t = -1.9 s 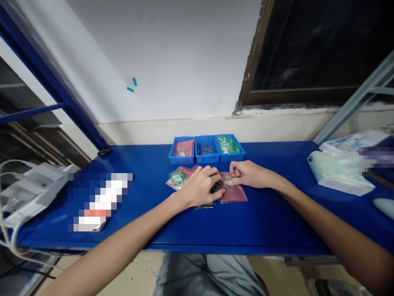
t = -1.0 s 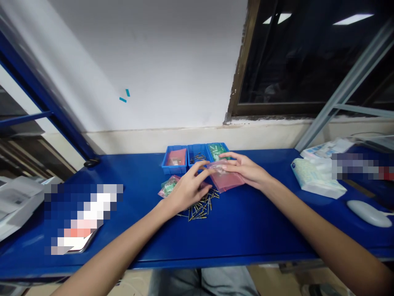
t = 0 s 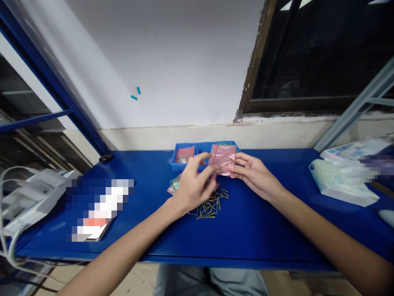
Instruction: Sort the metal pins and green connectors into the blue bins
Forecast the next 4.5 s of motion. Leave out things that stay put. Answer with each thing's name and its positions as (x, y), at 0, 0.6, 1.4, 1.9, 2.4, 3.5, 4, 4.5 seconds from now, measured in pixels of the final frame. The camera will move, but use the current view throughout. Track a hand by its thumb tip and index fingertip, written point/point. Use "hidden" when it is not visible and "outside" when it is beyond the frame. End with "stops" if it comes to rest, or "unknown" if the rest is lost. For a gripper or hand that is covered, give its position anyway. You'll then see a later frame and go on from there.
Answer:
small pink plastic bag: (223, 160) (219, 167) (206, 149) (186, 150) (192, 147) (185, 156) stops
left hand: (215, 176)/(221, 167) (207, 171)/(214, 169) (197, 160)/(197, 151) (191, 156)/(194, 148) (185, 150)/(186, 150) (188, 159)/(190, 149) (210, 181)/(212, 179) (207, 177)/(210, 176)
right hand: (228, 168)/(227, 160) (230, 162)/(225, 164) (203, 153)/(208, 156) (191, 153)/(189, 152) (196, 141)/(199, 135) (214, 165)/(210, 163) (223, 190)/(222, 188) (229, 186)/(224, 190)

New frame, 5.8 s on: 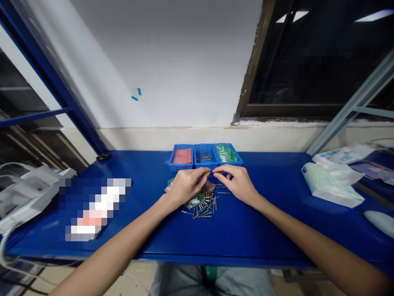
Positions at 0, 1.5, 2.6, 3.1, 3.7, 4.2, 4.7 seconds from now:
small bunch of metal pins: (212, 173) (212, 177) (212, 174) (214, 177) (209, 174) (217, 181) (213, 165)
left hand: (208, 176)/(211, 173) (213, 175)/(211, 176) (214, 174)/(215, 171) (208, 175)/(211, 175) (205, 173)/(209, 173) (211, 180)/(215, 182) (208, 168)/(212, 162)
right hand: (215, 173)/(213, 174) (211, 180)/(209, 181) (211, 180)/(212, 184) (212, 176)/(217, 186) (212, 178)/(208, 176) (209, 184)/(212, 187) (218, 172)/(216, 174)

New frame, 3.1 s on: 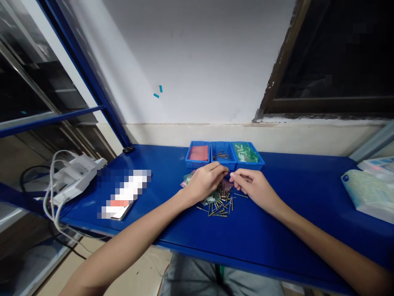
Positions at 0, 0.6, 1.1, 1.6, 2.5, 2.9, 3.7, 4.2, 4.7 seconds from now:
clear bag of green connectors: (188, 178) (188, 178) (188, 178) (188, 178) (188, 178) (195, 179) (218, 168) (224, 171) (227, 166)
small bunch of metal pins: (233, 175) (226, 172) (236, 179) (232, 162) (221, 155) hidden hidden hidden hidden
left hand: (226, 172)/(229, 172) (223, 170)/(228, 171) (229, 177)/(233, 180) (227, 165)/(231, 159) (206, 160)/(210, 159) (198, 183)/(195, 173) (214, 161)/(215, 162) (215, 165)/(223, 162) (224, 170)/(225, 167)
right hand: (230, 173)/(235, 184) (230, 176)/(226, 174) (227, 182)/(229, 185) (237, 170)/(235, 172) (234, 174)/(232, 177) (234, 175)/(232, 178) (229, 173)/(228, 166) (230, 171)/(233, 177) (235, 169)/(233, 175)

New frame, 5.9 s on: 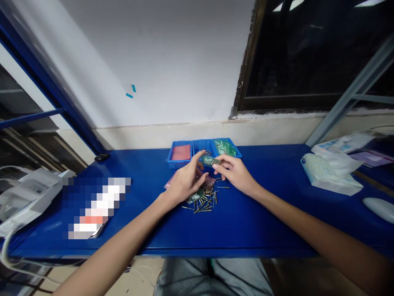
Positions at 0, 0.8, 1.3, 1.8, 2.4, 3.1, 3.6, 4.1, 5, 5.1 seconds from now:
clear bag of green connectors: (209, 161) (216, 157) (235, 134) (226, 146) stops
left hand: (206, 174)/(205, 151) (211, 166)/(216, 155) (207, 150)/(212, 148) (218, 144)/(223, 142) (201, 163)/(203, 164) (201, 168)/(205, 167) (203, 171)/(206, 170) (204, 172)/(207, 171) (207, 175)/(208, 174) (211, 177)/(208, 176)
right hand: (213, 166)/(214, 164) (220, 158)/(219, 163) (237, 138)/(237, 129) (231, 140)/(227, 142) (220, 171)/(220, 173) (220, 177)/(221, 180) (222, 171)/(221, 172) (221, 172)/(218, 172) (215, 171)/(217, 174) (214, 171)/(215, 174)

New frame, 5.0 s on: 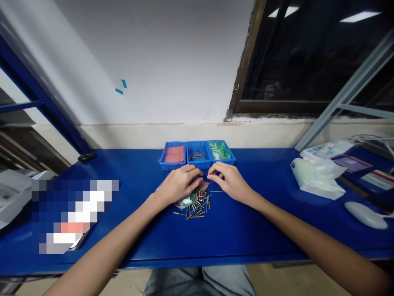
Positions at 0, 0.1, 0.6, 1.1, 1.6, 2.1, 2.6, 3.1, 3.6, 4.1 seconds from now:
small bunch of metal pins: (207, 178) (206, 177) (207, 175) (218, 175) (212, 168) (209, 176) (207, 176) (210, 175) (209, 175) (200, 153)
left hand: (201, 179)/(202, 178) (205, 181)/(202, 180) (202, 179)/(199, 181) (203, 175)/(202, 176) (206, 172)/(210, 165) (203, 177)/(205, 177) (202, 173)/(203, 172) (202, 177)/(208, 169) (206, 175)/(206, 175) (193, 165)/(198, 155)
right hand: (209, 175)/(210, 178) (208, 176)/(209, 178) (209, 173)/(208, 177) (206, 172)/(209, 180) (211, 171)/(208, 171) (209, 177)/(208, 182) (204, 177)/(203, 180) (206, 175)/(207, 178) (205, 178)/(205, 180) (206, 153)/(205, 153)

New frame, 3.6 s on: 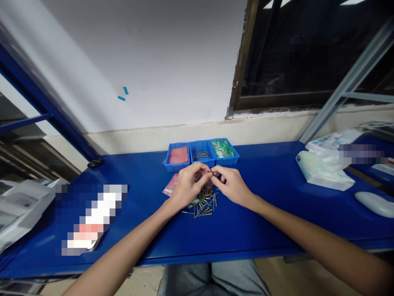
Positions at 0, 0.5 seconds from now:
small bunch of metal pins: (214, 174) (203, 153)
left hand: (211, 174)/(211, 174) (197, 165)/(201, 155)
right hand: (210, 177)/(210, 179) (209, 152)/(209, 153)

